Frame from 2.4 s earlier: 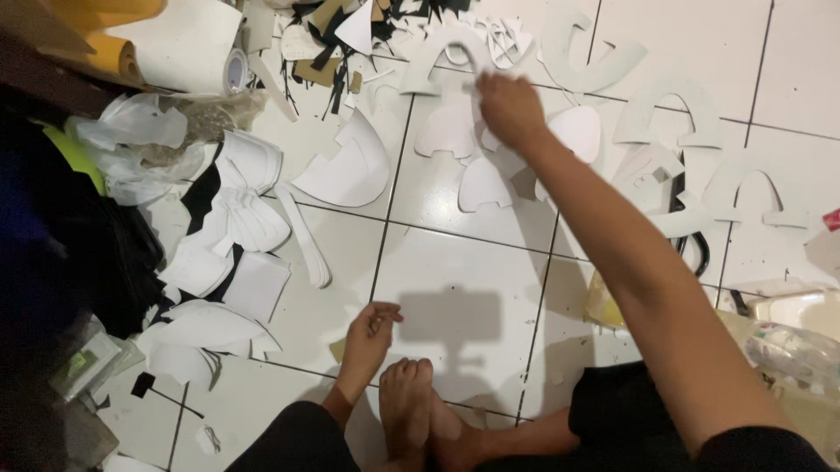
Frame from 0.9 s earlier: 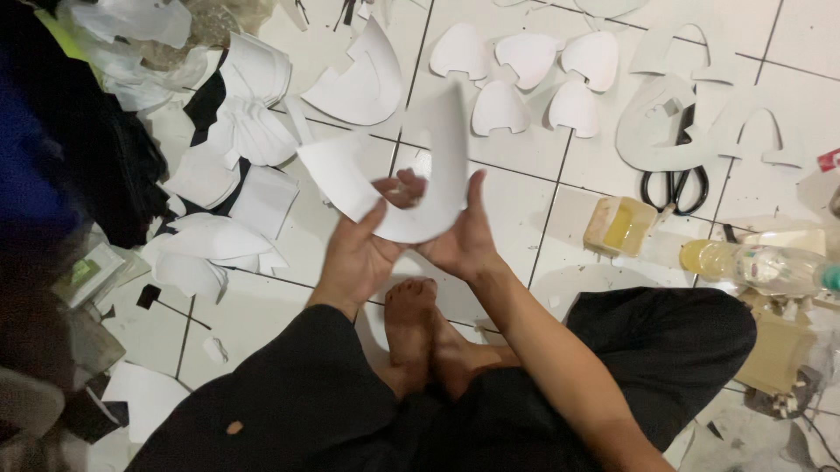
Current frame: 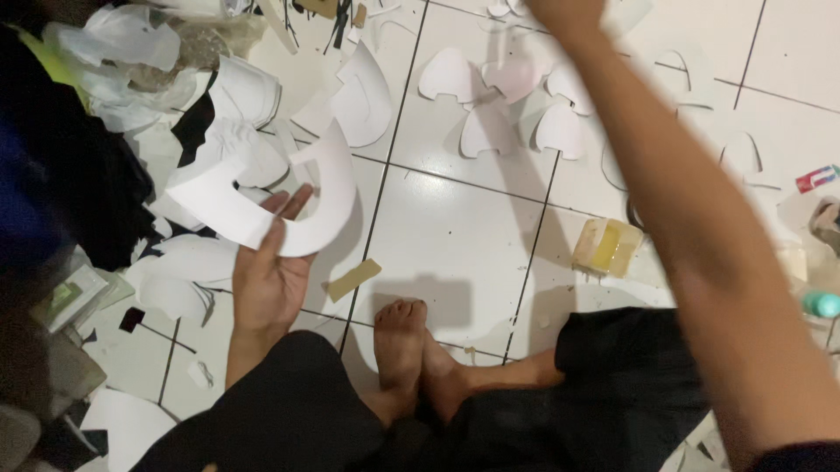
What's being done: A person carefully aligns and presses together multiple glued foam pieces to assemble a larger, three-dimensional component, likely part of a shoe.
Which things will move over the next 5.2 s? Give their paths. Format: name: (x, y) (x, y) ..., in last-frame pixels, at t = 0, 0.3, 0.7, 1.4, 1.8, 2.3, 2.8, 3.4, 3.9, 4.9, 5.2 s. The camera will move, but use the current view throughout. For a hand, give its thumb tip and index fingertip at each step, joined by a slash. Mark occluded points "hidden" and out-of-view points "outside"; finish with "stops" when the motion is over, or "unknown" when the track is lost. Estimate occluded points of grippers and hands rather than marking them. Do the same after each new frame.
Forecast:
white U-shaped foam piece: (282, 236) (328, 255) (314, 255) (469, 304) (484, 305) (465, 295) (467, 289) stops
small white notched foam insert: (449, 75) (445, 74) (465, 103) (468, 260) stops
left hand: (283, 230)/(291, 205) (325, 247)/(327, 219) (319, 246)/(307, 208) (469, 309)/(454, 243) (475, 299)/(467, 281) (453, 281)/(441, 279) (459, 282)/(442, 280) (450, 279)/(436, 277) (450, 277)/(434, 261) stops

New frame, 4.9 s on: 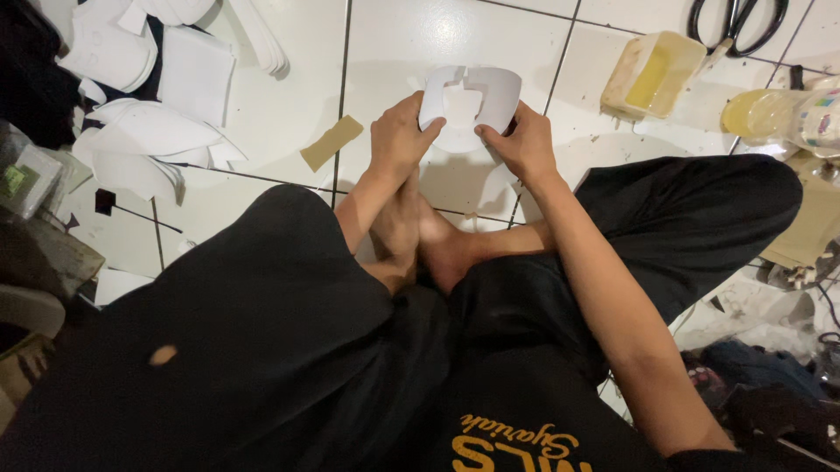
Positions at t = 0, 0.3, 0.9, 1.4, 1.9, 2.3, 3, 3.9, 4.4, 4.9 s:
white U-shaped foam piece: (459, 138) (459, 137) (460, 126) (455, 125) (461, 118) (461, 118) (461, 104) (465, 101) (468, 93) (472, 62)
small white notched foam insert: (461, 106) (461, 106) (461, 106) (461, 106) (461, 106) (461, 106) (461, 106) (461, 106) (470, 77) (458, 94)
left hand: (445, 124)/(429, 102) (445, 123)/(427, 100) (470, 189)/(471, 147) (465, 182)/(472, 143) (472, 170)/(476, 140) (474, 179)/(475, 136) (484, 162)/(481, 121) (492, 161)/(496, 108) (491, 157)/(490, 119) (442, 138)/(462, 134)
right hand: (479, 135)/(501, 132) (478, 135)/(500, 132) (478, 134)/(500, 132) (495, 139)/(503, 130) (489, 135)/(508, 113) (505, 122)/(508, 110) (511, 123)/(511, 118) (504, 95)/(515, 90) (489, 100)/(518, 80) (498, 100)/(520, 58)

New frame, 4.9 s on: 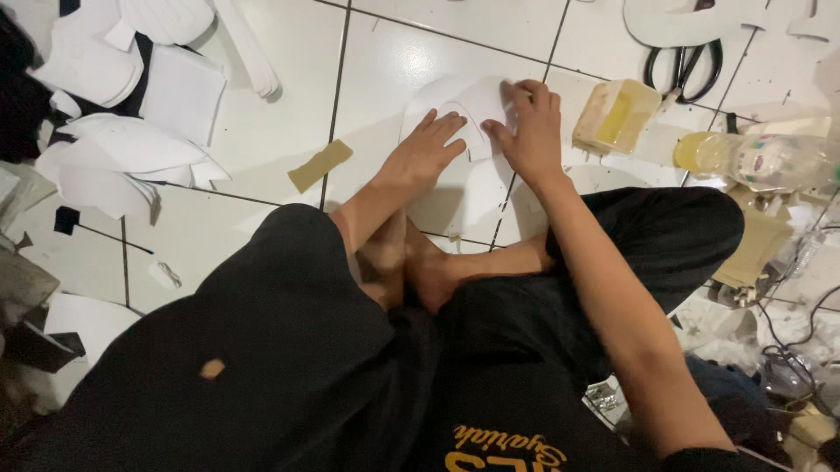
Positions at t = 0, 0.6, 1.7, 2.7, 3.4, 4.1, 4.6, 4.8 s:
white U-shaped foam piece: (466, 92) (459, 93) (452, 89) (465, 91) (471, 91) (475, 96) (467, 84) (466, 74)
left hand: (434, 161)/(454, 158) (457, 169)/(472, 142) (455, 176)/(468, 138) (441, 151)/(477, 116) (435, 156)/(489, 135) (481, 155)/(488, 135) (444, 146)/(413, 80) (451, 133)/(435, 119)
right hand: (489, 127)/(510, 91) (489, 115)/(492, 111) (473, 109)/(480, 117) (492, 123)/(506, 116) (495, 150)/(509, 146) (479, 152)/(514, 133) (471, 163)/(516, 114) (481, 139)/(500, 132)

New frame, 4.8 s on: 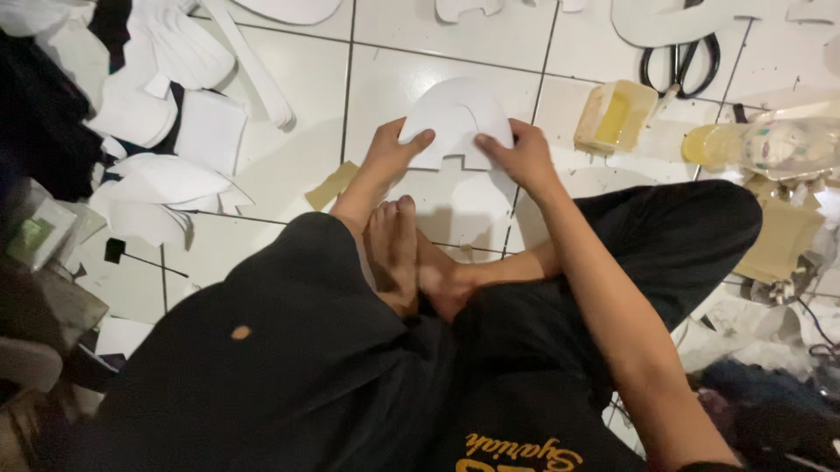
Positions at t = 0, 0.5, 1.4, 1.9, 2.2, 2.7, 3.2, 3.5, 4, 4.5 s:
white U-shaped foam piece: (457, 92) (481, 133) (480, 162) (475, 146) (467, 124) (462, 120) (459, 136) (454, 126) outside outside
small white notched foam insert: (454, 128) (478, 178) (476, 205) (466, 188) (464, 166) (464, 157) (461, 174) (440, 96) outside outside
left hand: (446, 146)/(432, 135) (468, 162)/(463, 163) (483, 178)/(478, 174) (469, 172)/(457, 176) (449, 168)/(432, 180) (455, 203)/(436, 178) (414, 159)/(406, 137) (449, 171)/(442, 133) (288, 1)/(298, 5) (443, 180)/(446, 191)
right hand: (476, 150)/(495, 142) (497, 161)/(501, 150) (495, 186)/(500, 181) (485, 186)/(492, 180) (492, 190)/(502, 191) (481, 203)/(502, 194) (483, 174)/(488, 165) (458, 122)/(470, 118) (501, 155)/(496, 154) (563, 32)/(562, 43)

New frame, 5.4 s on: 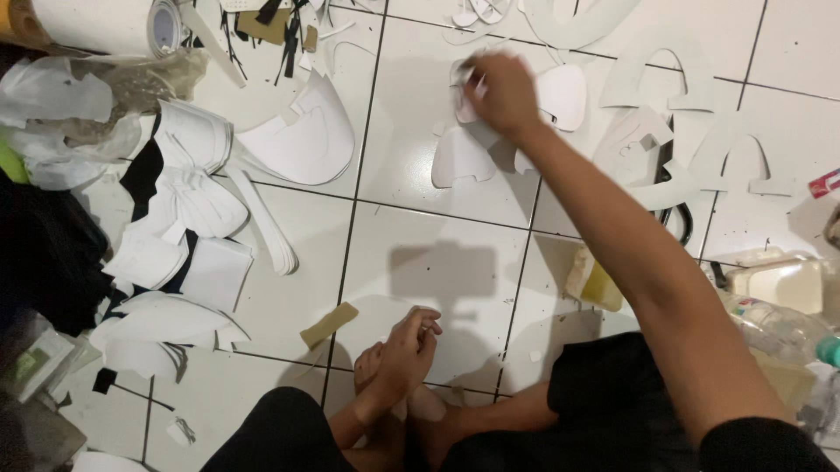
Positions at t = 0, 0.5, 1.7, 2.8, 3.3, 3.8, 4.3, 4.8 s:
small white notched foam insert: (462, 157) (418, 194) (453, 280) (441, 298) stops
white U-shaped foam piece: (567, 34) (567, 34) outside (392, 440) (419, 440) (443, 340) (447, 334) (447, 324)
left hand: (430, 336)/(441, 326) (417, 322)/(415, 298) (452, 299)/(437, 283) (357, 426)/(377, 426) (395, 431)/(423, 402) (428, 336)/(419, 326) (429, 331)/(419, 323) (431, 319)/(412, 311)
right hand: (466, 95)/(458, 85) (436, 199)/(436, 178) outside (536, 248)/(505, 251) (503, 419)/(444, 363) (473, 334)/(482, 321) (472, 335)/(481, 327) (470, 324)/(480, 316)

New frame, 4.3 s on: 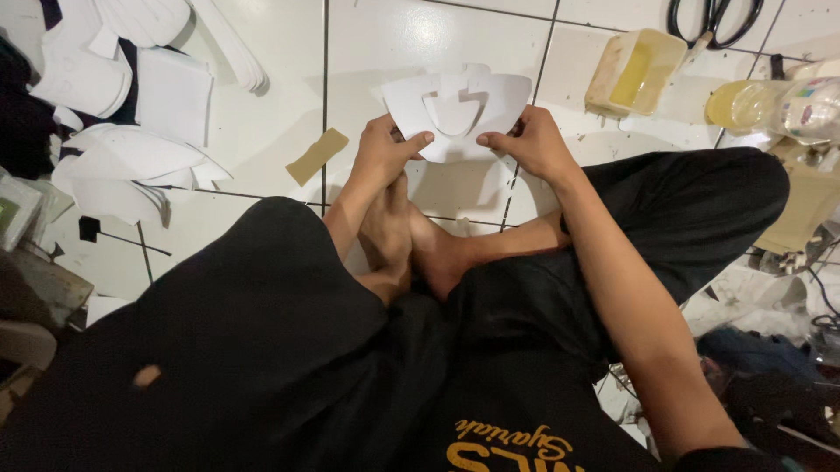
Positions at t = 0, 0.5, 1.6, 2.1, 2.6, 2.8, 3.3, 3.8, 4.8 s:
white U-shaped foam piece: (454, 149) (453, 140) (451, 136) (449, 127) (445, 120) (442, 124) (443, 120) (439, 111) (443, 100)
left hand: (434, 140)/(421, 136) (436, 129)/(413, 126) (434, 126)/(418, 114) (459, 156)/(445, 120) (457, 206)/(465, 151) (458, 212)/(457, 161) (467, 192)/(462, 150) (449, 146)/(469, 116) (479, 133)/(478, 90)
right hand: (483, 151)/(493, 142) (481, 140)/(491, 132) (476, 130)/(492, 127) (476, 132)/(494, 129) (482, 131)/(480, 124) (485, 131)/(477, 121) (489, 99)/(496, 94) (493, 96)/(496, 89) (470, 71)/(495, 60)

